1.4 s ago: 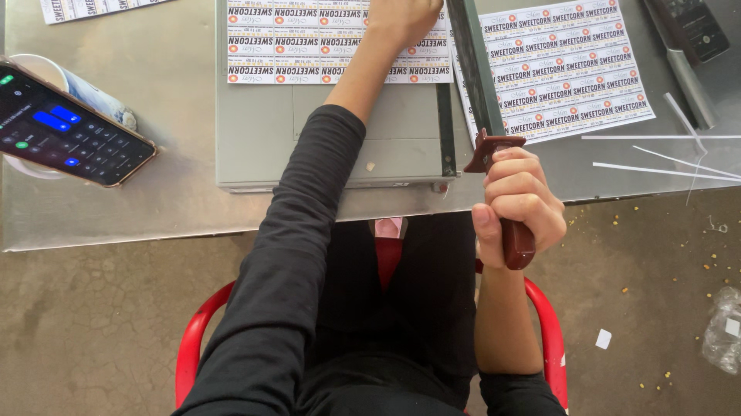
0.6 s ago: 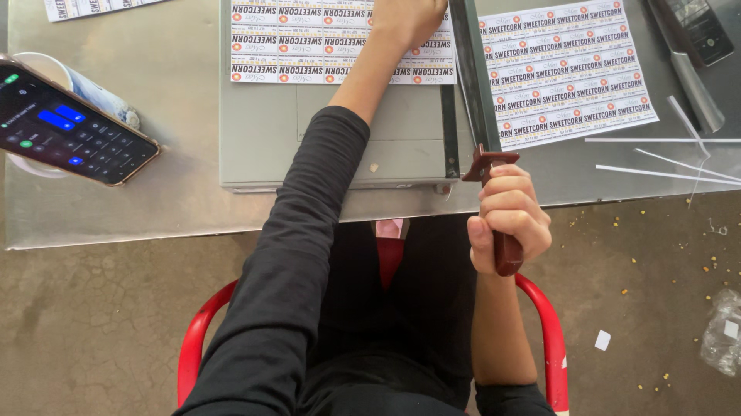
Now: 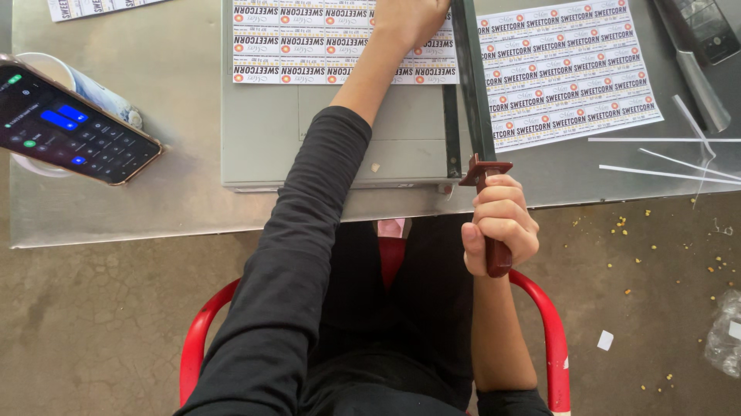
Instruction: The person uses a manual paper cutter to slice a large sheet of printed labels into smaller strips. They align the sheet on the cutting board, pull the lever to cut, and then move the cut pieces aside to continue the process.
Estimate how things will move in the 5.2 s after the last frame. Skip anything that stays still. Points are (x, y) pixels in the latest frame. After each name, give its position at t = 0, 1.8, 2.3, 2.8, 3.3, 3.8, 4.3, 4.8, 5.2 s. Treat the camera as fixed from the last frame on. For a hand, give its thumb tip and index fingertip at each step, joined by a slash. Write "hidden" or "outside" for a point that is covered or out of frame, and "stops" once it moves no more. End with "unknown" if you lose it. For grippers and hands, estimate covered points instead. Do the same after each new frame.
paper cutter lever with brown handle: (486, 166) (492, 170) (534, 135) (534, 124) (546, 99) (564, 65) (550, 98) (538, 109) (524, 124)
sweetcorn label sheet: (345, 18) (336, 11) (357, 45) (369, 36) (381, 41) (382, 39) (384, 38) stops
left hand: outside/(435, 14) outside (422, 39)/(415, 17) outside outside unknown
right hand: (466, 222)/(478, 224) (478, 234)/(485, 228) (537, 204)/(541, 198) (525, 186)/(535, 188) (549, 152)/(551, 157) (593, 108)/(607, 112) (566, 146)/(581, 151) (545, 165)/(556, 169) (520, 184)/(531, 188)

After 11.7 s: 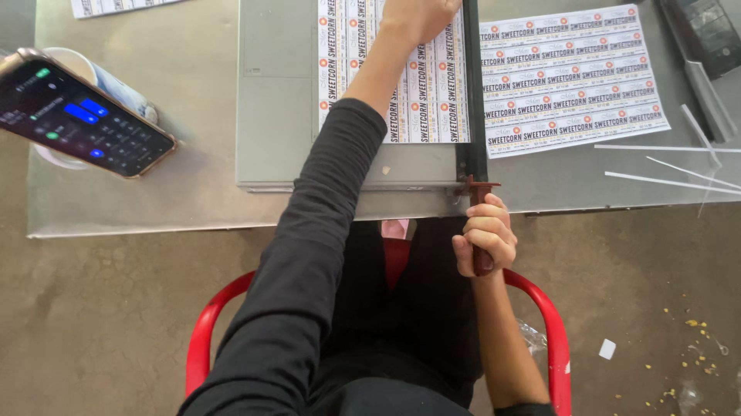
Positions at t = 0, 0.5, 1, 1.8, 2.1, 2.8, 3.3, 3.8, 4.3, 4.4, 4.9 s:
paper cutter lever with brown handle: (478, 183) (535, 152) (529, 152) (547, 141) (541, 133) stops
sweetcorn label sheet: (391, 44) (300, 92) (231, 42) outside (139, 2) stops
sweetcorn label sheet: (565, 81) (565, 81) (565, 81) (565, 81) (565, 81) (565, 81) (582, 84) (563, 166) (437, 151) (417, 143) (338, 28)
left hand: outside/(441, 8) (336, 42)/outside unknown
right hand: (456, 236)/(466, 236) (526, 213)/(548, 205) (519, 210)/(540, 209) (517, 214)/(567, 188) (537, 164)/(603, 133) (542, 142)/(553, 132) (607, 176)/(613, 168) (511, 224)/(565, 192) (420, 212)/(425, 189) (390, 202)/(397, 179) (535, 266)/(633, 242)

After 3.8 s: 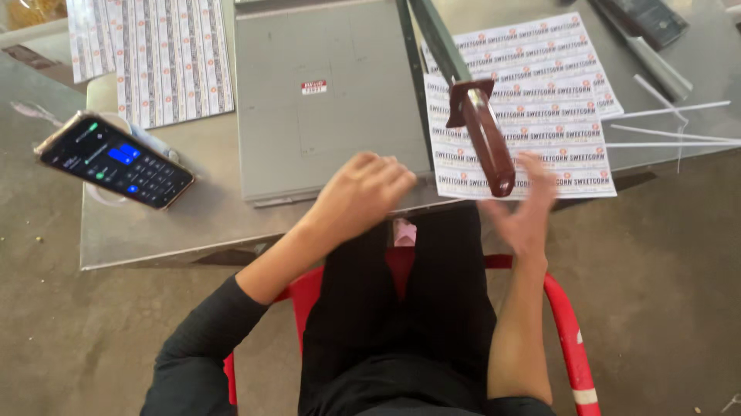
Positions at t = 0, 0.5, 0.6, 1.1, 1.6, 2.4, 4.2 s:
paper cutter lever with brown handle: (468, 96) (468, 96) (468, 96) (468, 96) (468, 44) (461, 76) (454, 138)
sweetcorn label sheet: (519, 136) (399, 131) (380, 125) (321, 63) (332, 59) (333, 57) (323, 57)
left hand: (395, 195)/(404, 184) (414, 230)/(409, 196) (395, 197)/(385, 166) (400, 44)/(387, 17) (404, 33)/(399, 4) (399, 29)/outside (394, 28)/(352, 3)
right hand: (487, 198)/(529, 162) (397, 191)/(398, 170) (368, 184)/(372, 164) (469, 189)/(546, 157) (490, 83)/(498, 74) (464, 117)/(479, 120) (454, 180)/(461, 183)

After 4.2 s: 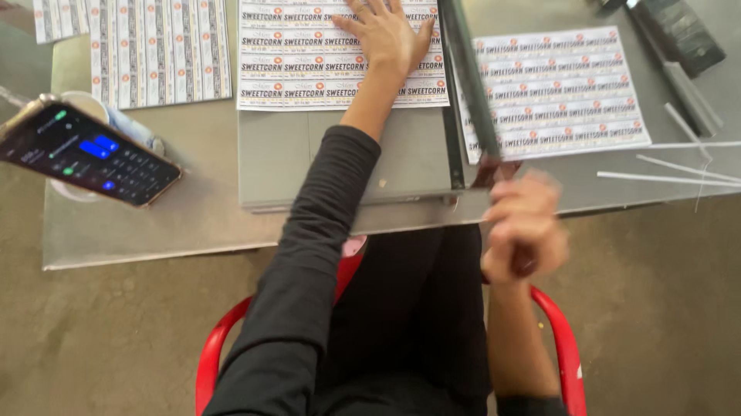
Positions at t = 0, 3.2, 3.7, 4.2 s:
paper cutter lever with brown handle: (493, 166) (482, 177) (482, 181) (492, 174)
right hand: (500, 225)/(502, 225) (476, 237)/(483, 237) (475, 240)/(481, 240) (491, 233)/(499, 229)

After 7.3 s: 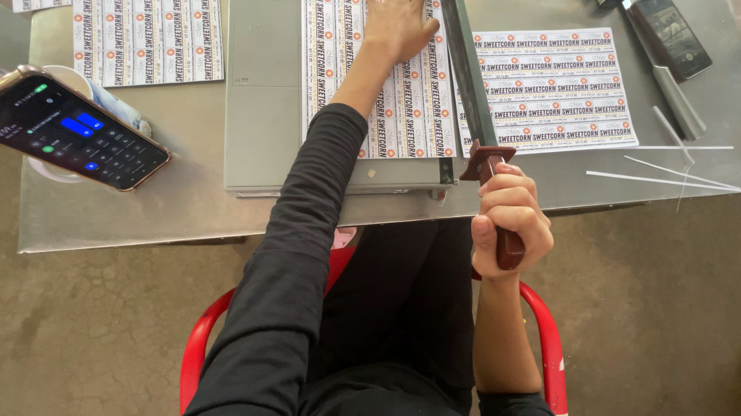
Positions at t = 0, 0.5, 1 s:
paper cutter lever with brown handle: (487, 155) (482, 163) (474, 176)
right hand: (476, 214)/(487, 215) (469, 222)/(479, 224) (458, 231)/(468, 233)

